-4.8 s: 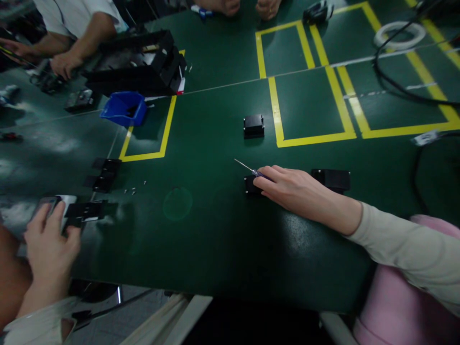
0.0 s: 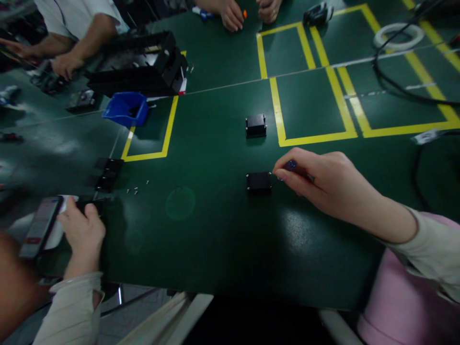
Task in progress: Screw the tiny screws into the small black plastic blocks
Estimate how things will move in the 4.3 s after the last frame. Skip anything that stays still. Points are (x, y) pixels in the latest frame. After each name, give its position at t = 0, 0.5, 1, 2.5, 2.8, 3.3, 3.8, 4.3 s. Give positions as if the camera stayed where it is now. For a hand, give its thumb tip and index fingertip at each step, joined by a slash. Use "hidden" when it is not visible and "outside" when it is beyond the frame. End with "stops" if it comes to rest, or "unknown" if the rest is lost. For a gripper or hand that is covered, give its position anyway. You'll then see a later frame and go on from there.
left hand: (97, 207)/(71, 197) (98, 206)/(79, 203) (95, 201)/(64, 186) (265, 189)/(271, 168) (265, 186)/(270, 166) (266, 185)/(271, 162) (266, 186)/(269, 167) (266, 185)/(269, 168)
right hand: (277, 173)/(277, 175) (279, 172)/(277, 174) (277, 172)/(279, 175) (280, 165)/(278, 167) (279, 164)/(282, 171) (286, 159)/(281, 161) (280, 161)/(285, 163) (285, 162)/(281, 160)

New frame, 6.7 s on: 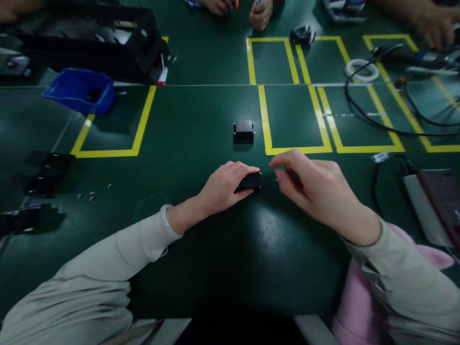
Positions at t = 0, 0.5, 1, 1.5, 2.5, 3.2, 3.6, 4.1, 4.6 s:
small purple-handled screwdriver: (285, 174) (287, 173) (286, 176) (286, 174) (289, 169) (290, 166) (285, 163) stops
small black plastic block: (249, 181) (249, 180) (249, 181) (249, 181) (249, 180) (244, 172) (240, 166) stops
left hand: (252, 189)/(258, 172) (253, 189)/(258, 172) (253, 189)/(257, 172) (253, 189)/(257, 172) (249, 189)/(249, 171) (241, 179)/(249, 166) (238, 174)/(247, 161) stops
right hand: (278, 173)/(273, 171) (277, 173)/(274, 170) (274, 175)/(275, 177) (279, 172)/(274, 172) (279, 163)/(279, 162) (288, 155)/(284, 161) (285, 156)/(277, 148) (281, 157)/(274, 153) (280, 156)/(274, 155)

